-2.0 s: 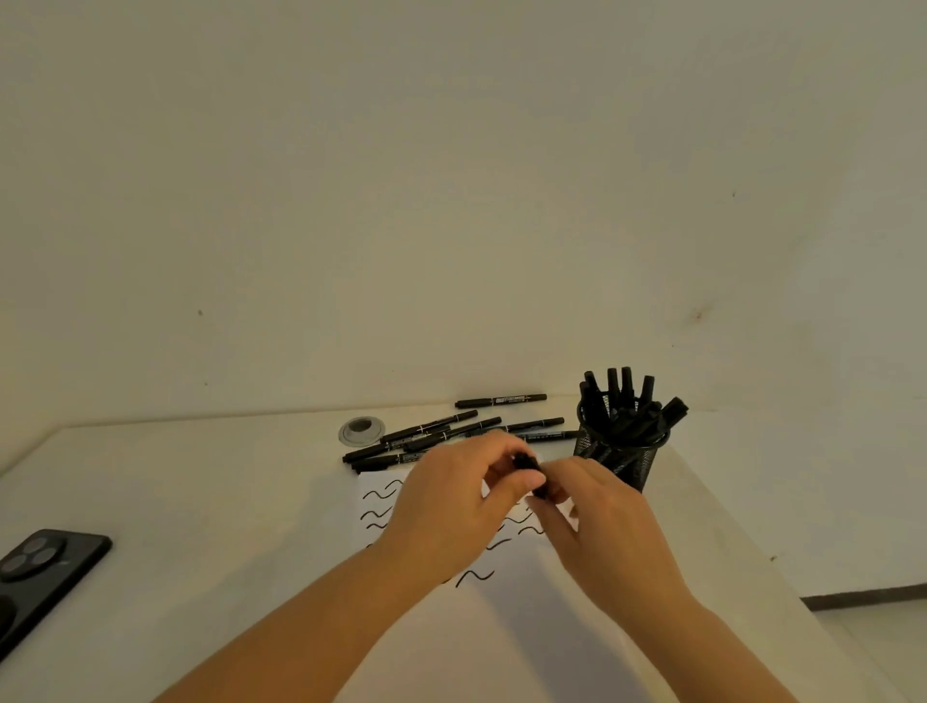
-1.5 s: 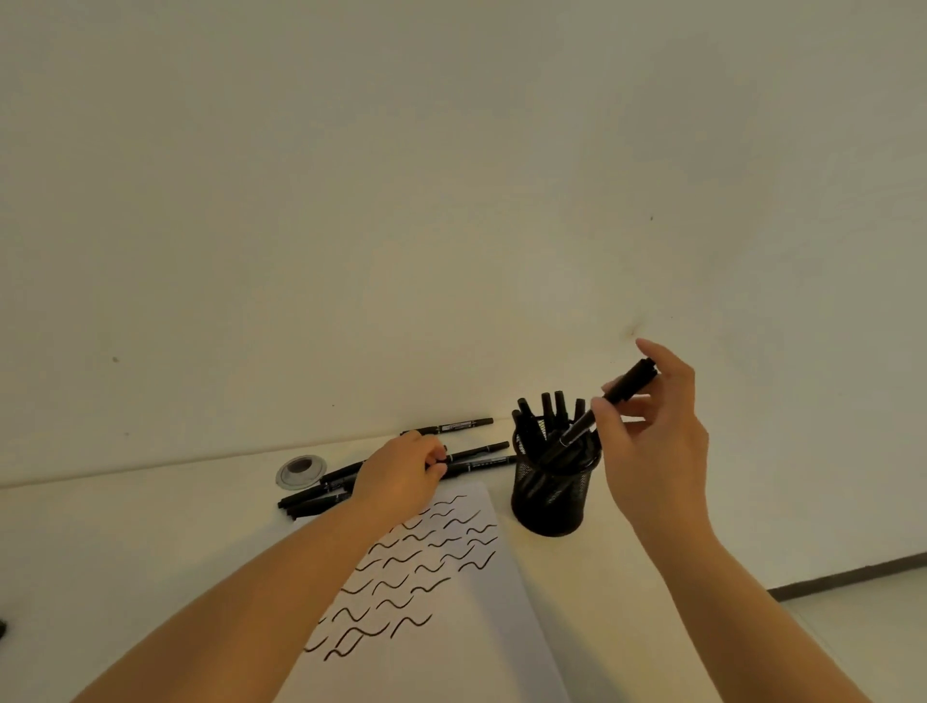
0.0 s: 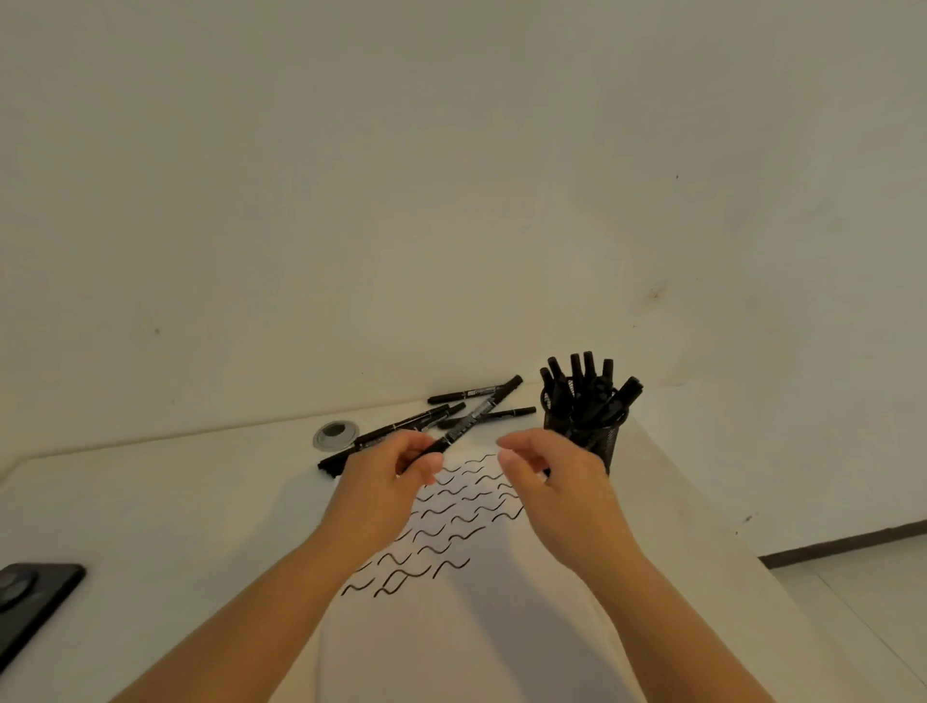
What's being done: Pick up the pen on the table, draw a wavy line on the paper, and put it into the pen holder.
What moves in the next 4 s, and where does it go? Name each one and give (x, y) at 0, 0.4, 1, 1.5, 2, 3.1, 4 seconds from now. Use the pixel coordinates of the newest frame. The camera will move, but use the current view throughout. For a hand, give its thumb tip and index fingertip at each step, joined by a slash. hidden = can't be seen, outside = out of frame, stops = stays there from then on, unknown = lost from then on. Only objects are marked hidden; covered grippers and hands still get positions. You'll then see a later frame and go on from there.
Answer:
black marker pen: (466, 423) (476, 512) (454, 563) (540, 496) (526, 520) (483, 534) (433, 574)
left hand: (441, 453)/(444, 447) (422, 558)/(439, 569) (401, 599)/(404, 603) (398, 567)/(398, 552) (387, 576)/(391, 571) (388, 580)/(395, 576) (379, 565)/(376, 628)
right hand: (501, 446)/(491, 434) (464, 500)/(433, 516) (447, 536)/(424, 567) (513, 498)/(509, 501) (497, 526)/(493, 534) (478, 511)/(465, 529) (406, 576)/(418, 580)

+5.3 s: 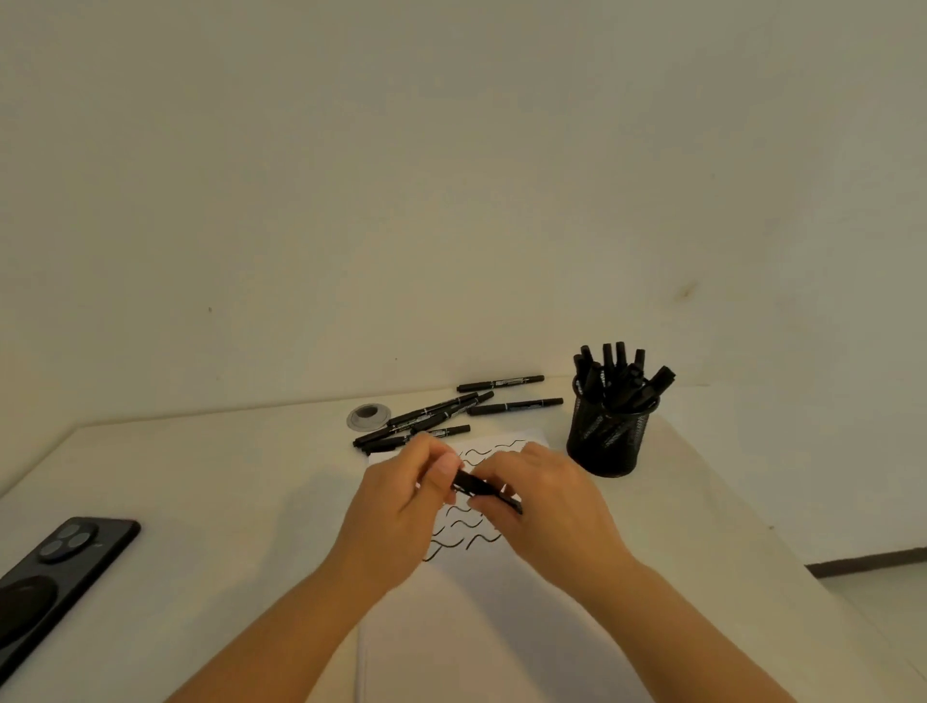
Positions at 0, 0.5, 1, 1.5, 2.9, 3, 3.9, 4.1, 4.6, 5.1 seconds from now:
black marker pen: (482, 487) (651, 344) (631, 363) (602, 397) hidden hidden hidden hidden hidden hidden
black marker pen: (420, 438) (420, 438) (422, 440) (427, 413) (573, 488) (657, 466) (614, 481) (642, 474) (541, 483) (537, 504)
left hand: (454, 453)/(464, 473) (407, 425)/(411, 419) (406, 434)/(406, 429) (400, 424)/(400, 416) (508, 521)/(502, 527) (471, 507)/(466, 507) (437, 531)/(437, 543) (441, 526)/(442, 544) (445, 539)/(452, 535) (451, 541)/(461, 535)
right hand: (461, 491)/(461, 471) (648, 321)/(672, 297) (624, 355)/(639, 305) (598, 395)/(601, 359) (576, 456)/(543, 486) (640, 442)/(607, 469) (590, 480)/(581, 499) (606, 465)/(603, 471) (531, 466)/(514, 479) (524, 494)/(523, 503)

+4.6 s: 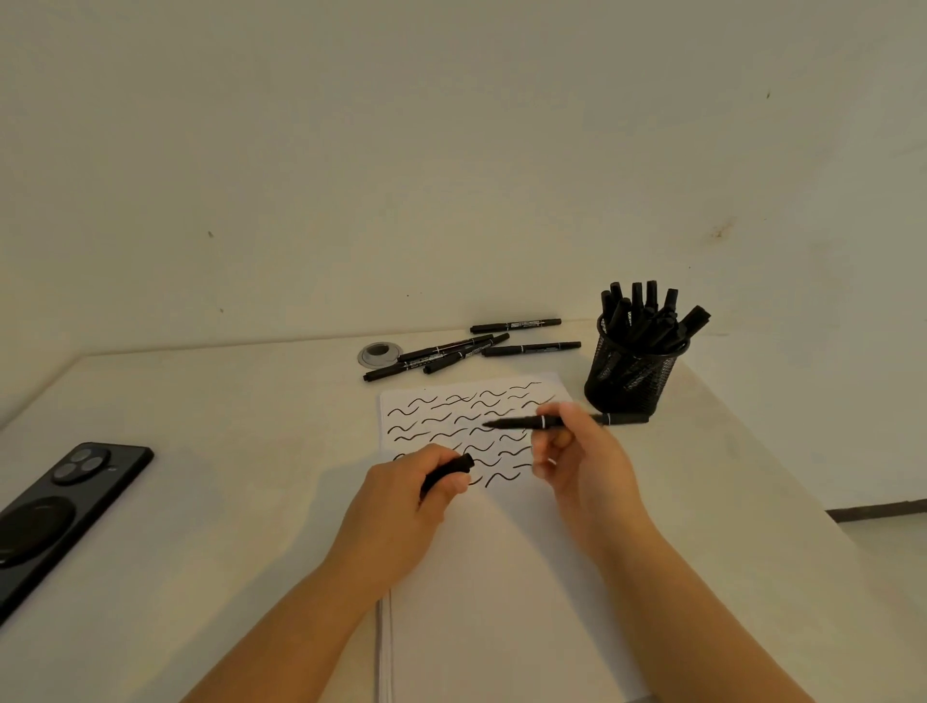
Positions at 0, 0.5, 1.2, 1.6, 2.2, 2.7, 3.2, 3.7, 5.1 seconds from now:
black marker pen: (565, 420) (560, 441) (517, 459) (519, 462) (475, 444) (552, 394) (695, 268) (652, 303) hidden
black marker pen: (466, 352) (466, 352) (466, 352) (466, 352) (466, 352) (466, 352) (466, 352) (463, 354) (562, 428)
left hand: (463, 473)/(470, 469) (470, 474)/(480, 469) (466, 464)/(467, 495) (466, 459)/(470, 505) (418, 424)/(422, 443) (502, 362)/(502, 348) (452, 353)/(446, 342) (452, 347)/(442, 351) (515, 447)/(533, 449)
right hand: (554, 404)/(537, 416) (545, 431)/(545, 439) (491, 460)/(490, 467) (492, 468)/(491, 467) (511, 440)/(512, 446) (540, 394)/(537, 370) (687, 261)/(735, 201) (644, 309)/(661, 246) (563, 409)/(532, 429)

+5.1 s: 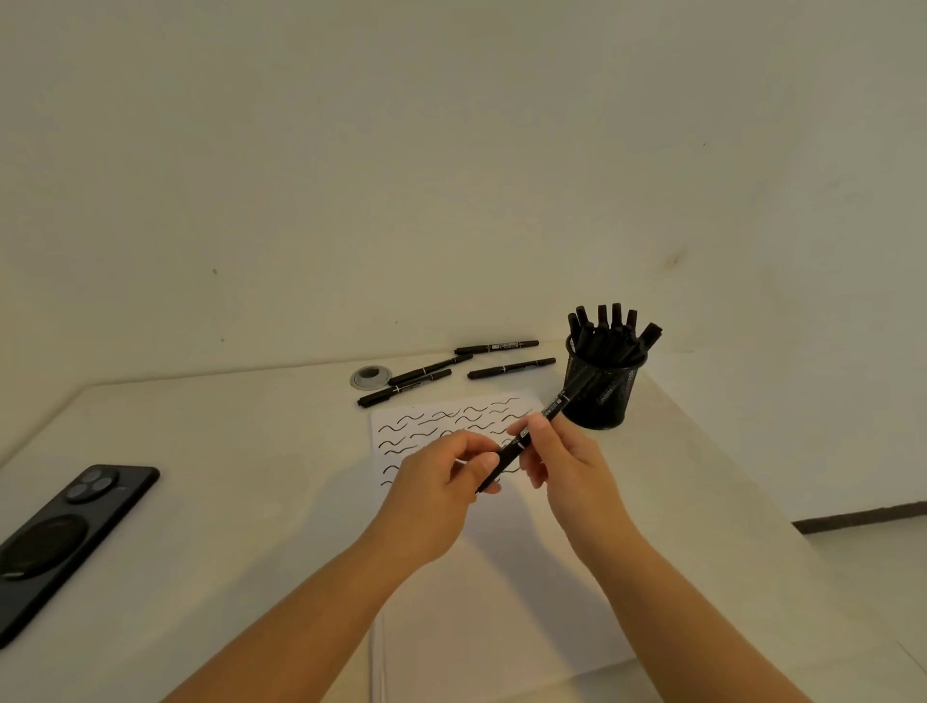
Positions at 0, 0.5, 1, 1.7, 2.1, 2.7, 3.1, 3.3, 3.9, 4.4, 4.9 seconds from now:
black marker pen: (530, 432) (669, 411) (605, 430) (621, 411) (533, 418) (518, 440) (479, 455) (481, 452) (477, 453) (433, 462) (529, 369)
left hand: (490, 451)/(505, 451) (454, 475)/(454, 493) (449, 479)/(457, 477) (450, 482)/(456, 478) (444, 482)/(451, 479) (443, 482)/(452, 484) (437, 465)/(443, 489) (436, 463)/(440, 496) (429, 457)/(434, 487) (414, 434)/(415, 448) (423, 372)/(421, 367)
right hand: (530, 415)/(504, 434) (647, 399)/(623, 419) (578, 431)/(575, 434) (587, 404)/(583, 409) (528, 404)/(508, 415) (509, 426)/(490, 440) (467, 449)/(452, 462) (464, 452)/(452, 463) (454, 451)/(443, 462) (430, 477)/(422, 464) (515, 357)/(518, 343)

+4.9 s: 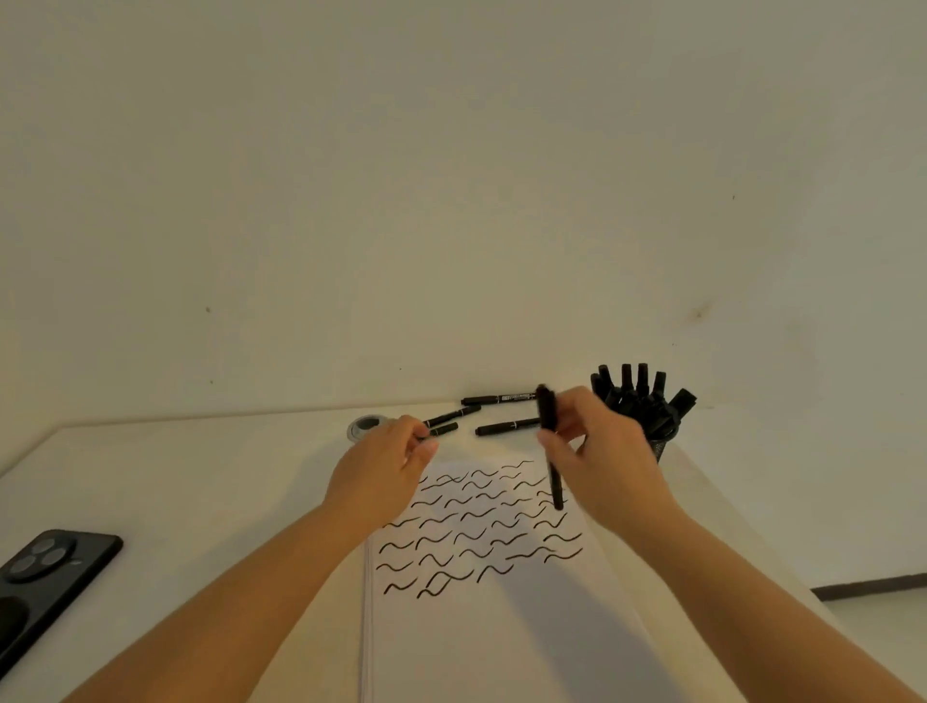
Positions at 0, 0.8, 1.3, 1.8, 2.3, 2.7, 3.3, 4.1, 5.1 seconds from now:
black marker pen: (552, 444) (632, 389) (617, 418) hidden hidden hidden hidden hidden hidden
black marker pen: (410, 439) (398, 431) (426, 459) (428, 476) (463, 552) (508, 592) (464, 553) (503, 543) (479, 556)
left hand: (430, 434)/(427, 426) (378, 434)/(369, 438) (397, 482)/(397, 493) (391, 500)/(414, 522) (419, 594)/(443, 612) (410, 663)/outside (351, 555)/(383, 573) (358, 576)/(371, 586) (377, 589)/(396, 585)
right hand: (536, 428)/(539, 413) (628, 376)/(636, 332) (611, 399)/(618, 381) (572, 424)/(570, 393) (470, 519)/(444, 552) (487, 552)/(495, 601) (433, 558)/(424, 573) (470, 539)/(463, 556) (447, 553)/(438, 568)

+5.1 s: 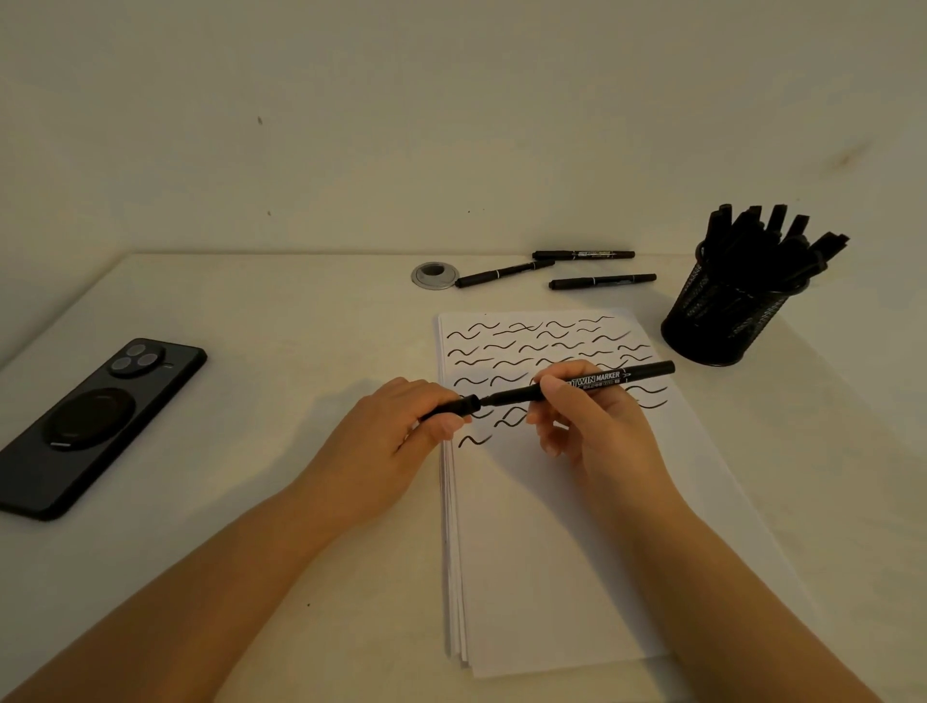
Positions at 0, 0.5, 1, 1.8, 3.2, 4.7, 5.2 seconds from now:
black marker pen: (577, 384) (566, 384) (527, 397) (515, 399) (835, 189) hidden hidden
black marker pen: (504, 271) (504, 271) (504, 271) (504, 271) (508, 270) (618, 330) (578, 402)
left hand: (464, 407)/(478, 411) (460, 409)/(469, 413) (456, 402)/(469, 431) (442, 375)/(442, 412) (504, 263)/(494, 251) (562, 358)/(586, 374) (525, 439)/(529, 481)
right hand: (538, 381)/(533, 391) (524, 389)/(520, 385) (521, 390)/(515, 398) (512, 400)/(512, 402) (845, 151)/(870, 140) (627, 302)/(604, 313) (560, 370)/(536, 418)

